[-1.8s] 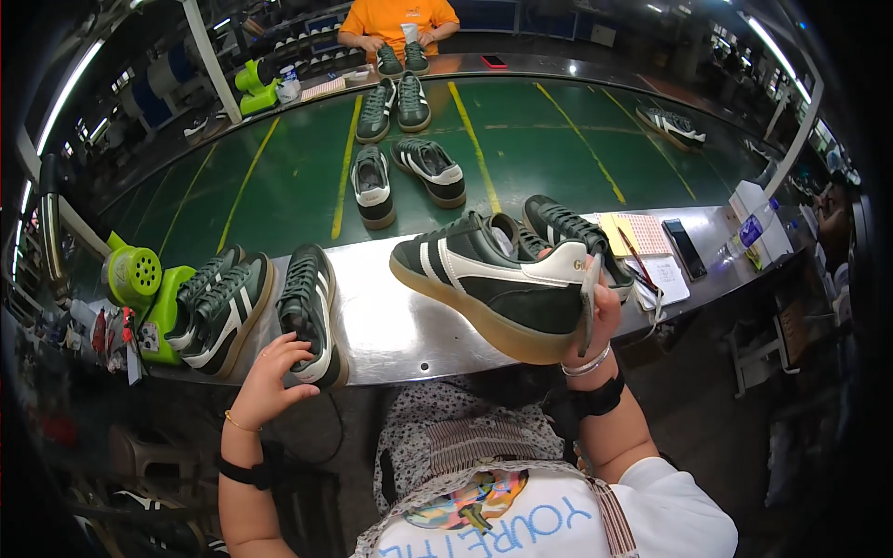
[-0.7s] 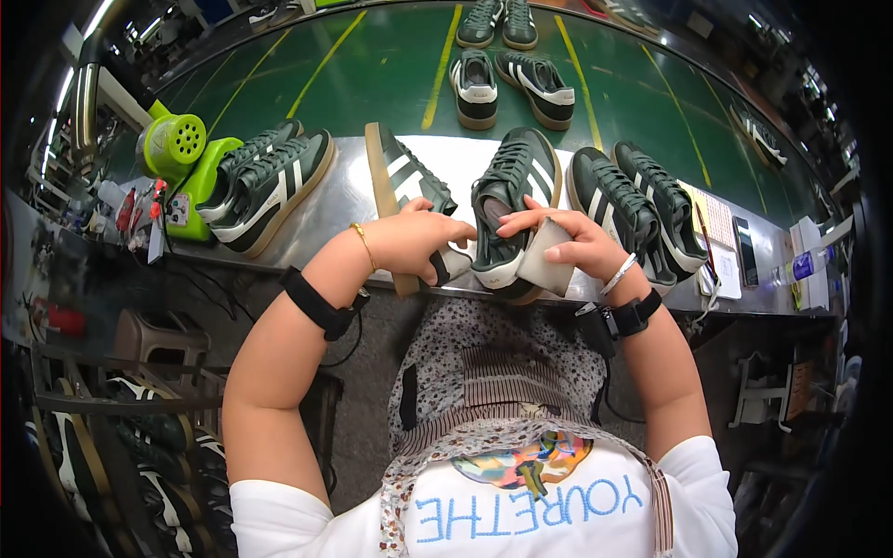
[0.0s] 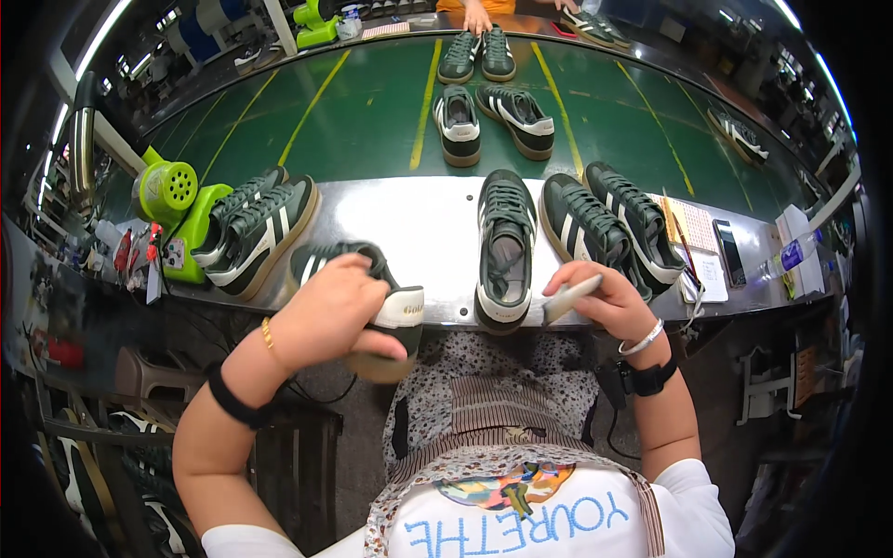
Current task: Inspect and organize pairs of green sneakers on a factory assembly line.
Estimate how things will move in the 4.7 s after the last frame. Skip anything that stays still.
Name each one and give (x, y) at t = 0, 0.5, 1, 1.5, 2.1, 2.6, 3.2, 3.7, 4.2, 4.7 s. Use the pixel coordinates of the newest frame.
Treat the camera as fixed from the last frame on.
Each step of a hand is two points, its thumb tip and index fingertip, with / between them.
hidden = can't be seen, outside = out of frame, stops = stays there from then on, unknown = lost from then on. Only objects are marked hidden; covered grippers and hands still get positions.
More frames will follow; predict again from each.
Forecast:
green sneaker with white stripes: (356, 304) (430, 429) (437, 445) (444, 440) (443, 439) (441, 445) (443, 443) (433, 425) stops
gray rubber cleaning pad: (569, 297) (502, 377) (473, 406) (503, 408) (489, 404) (471, 402) (487, 403) (466, 405) (443, 407) (464, 397)
left hand: (398, 360)/(371, 312) (449, 444)/(449, 422) (472, 456)/(474, 439) (476, 461)/(481, 441) (482, 455)/(475, 441) (481, 458)/(483, 440) (474, 459)/(467, 443) (436, 469)/(448, 440) (422, 473)/(444, 443) (425, 473)/(446, 442)
right hand: (576, 310)/(564, 292) (497, 394)/(497, 353) (469, 428)/(465, 390) (496, 429)/(487, 396) (486, 425)/(482, 390) (474, 421)/(466, 392) (482, 420)/(476, 392) (466, 437)/(458, 390) (452, 424)/(447, 396) (461, 420)/(455, 389)

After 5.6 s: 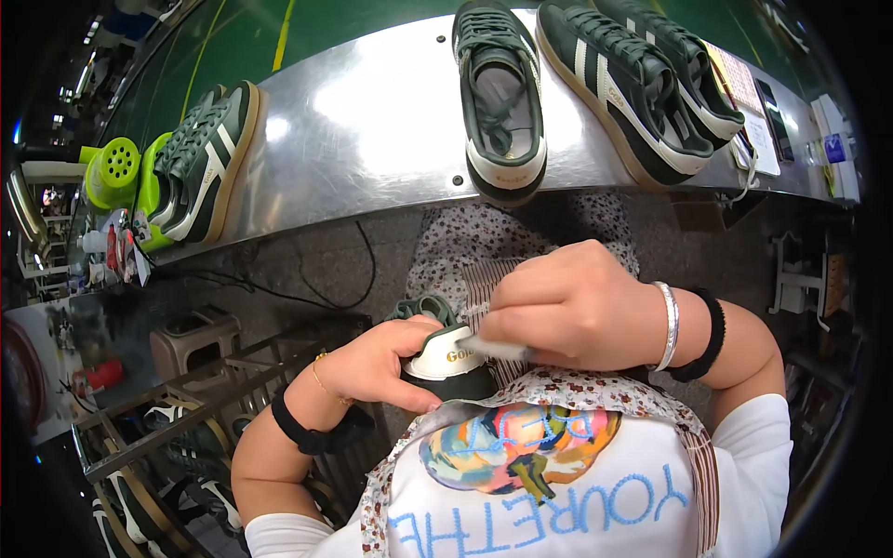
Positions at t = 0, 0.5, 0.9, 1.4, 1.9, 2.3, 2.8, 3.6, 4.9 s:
green sneaker with white stripes: (500, 98) (500, 98) (500, 98) (500, 98) (500, 98) (500, 98) (510, 96) (523, 93) (515, 88)
green sneaker with white stripes: (441, 354) (442, 356) (442, 354) (269, 301) (409, 95) (410, 103) (415, 107) (329, 114) (329, 114)
gray rubber cleaning pad: (495, 347) (464, 365) (480, 346) (782, 121) (717, 88) stops
left hand: (435, 413)/(462, 364) (437, 410)/(462, 368) (442, 408)/(466, 363) (353, 347)/(324, 295) (390, 221)/(399, 192) (392, 165)/(367, 117) (410, 173)/(383, 125) (305, 155)/(276, 120) (514, 251)/(466, 142)
right hand: (514, 345)/(510, 334) (495, 357)/(496, 340) (507, 347)/(505, 334) (797, 111)/(789, 89) (732, 94)/(735, 83) (590, 146)/(608, 80) (534, 152)/(554, 88) (565, 146)/(557, 94) (556, 156)/(568, 89)

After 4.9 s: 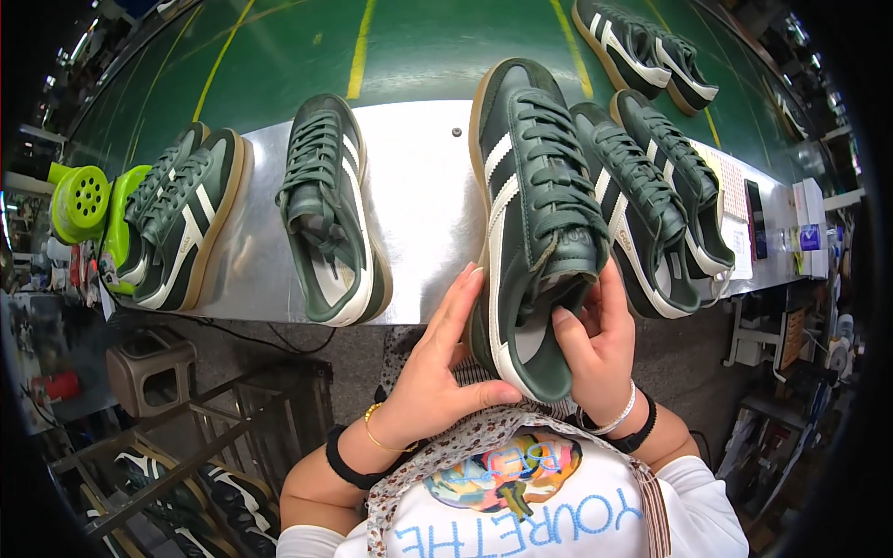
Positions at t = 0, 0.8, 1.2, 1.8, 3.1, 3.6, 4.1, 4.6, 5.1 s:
green sneaker with white stripes: (537, 230) (480, 219) (450, 338) (456, 255) (485, 339) (574, 438) (555, 445) stops
pair of green sneakers: (645, 53) (645, 53) (645, 53) (665, 61) (783, 223) (791, 256) stops
left hand: (515, 400)/(475, 275) (479, 365)/(401, 263) (346, 458)/(349, 356) (375, 377)/(377, 307) (356, 446)/(377, 334) (514, 472)/(537, 360) unknown
right hand: (563, 309)/(588, 239) (502, 314)/(542, 238) (689, 240)/(699, 197) (660, 101)/(662, 82) (779, 252)/(793, 234) (597, 411)/(587, 386) (556, 417)/(550, 402) (560, 417)/(559, 407) (566, 417)/(563, 411)

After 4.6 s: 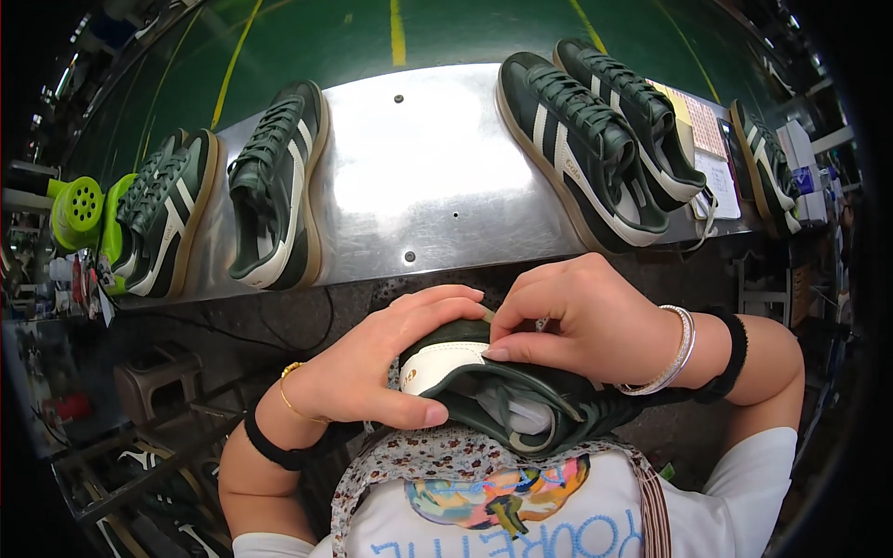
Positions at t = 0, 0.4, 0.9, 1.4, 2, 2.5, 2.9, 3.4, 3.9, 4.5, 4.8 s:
green sneaker with white stripes: (513, 391) (516, 392) (516, 395) (515, 396) (514, 396) (513, 397) (513, 396) (514, 398) (512, 396) (514, 377) (495, 364)

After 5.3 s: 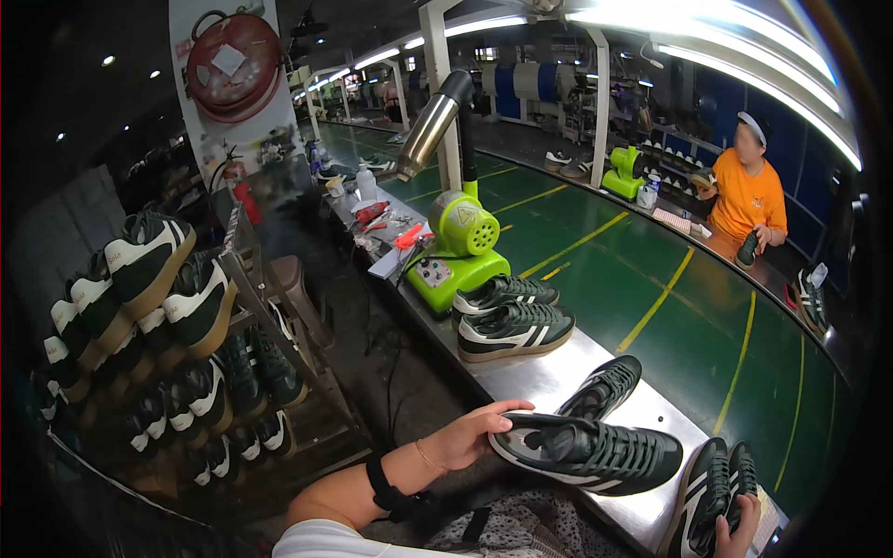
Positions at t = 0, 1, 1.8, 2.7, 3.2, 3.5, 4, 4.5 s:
green sneaker with white stripes: (586, 452) (619, 290) (623, 222) (592, 172) (628, 201) (673, 226) (685, 254) (600, 163)
left hand: (510, 425)/(536, 411) (588, 360)/(576, 300) (605, 256)/(599, 214) (570, 215)/(565, 172) (585, 270)/(591, 230) (610, 317)/(626, 292) (626, 322)/(646, 276) (586, 202)/(588, 170)
right hand: (723, 518)/(743, 494) (607, 327)/(627, 306) (645, 447)/(655, 438) (648, 462)/(655, 463) (665, 370)/(657, 358) (658, 294)/(642, 284) (664, 286)/(649, 280) (631, 371)/(638, 370)

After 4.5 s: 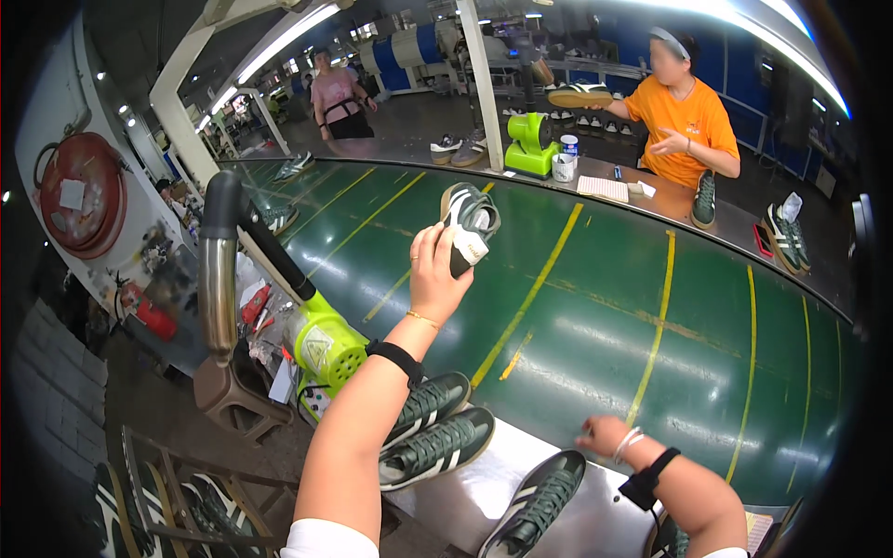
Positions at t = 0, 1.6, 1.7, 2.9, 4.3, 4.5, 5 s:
green sneaker with white stripes: (469, 223) (390, 159) (390, 159) (390, 119) stops
left hand: (467, 267)/(455, 228) (399, 170)/(390, 148) (399, 170)/(390, 147) (525, 253)/(524, 234) (382, 162)/(371, 143) (390, 154)/(377, 135) (396, 154)/(385, 135)
right hand: (575, 442)/(586, 430) (513, 451)/(557, 453) (512, 450)/(557, 452) (551, 475)/(603, 469) (545, 475)/(599, 471) (545, 474)/(598, 471) (544, 462)/(594, 456)

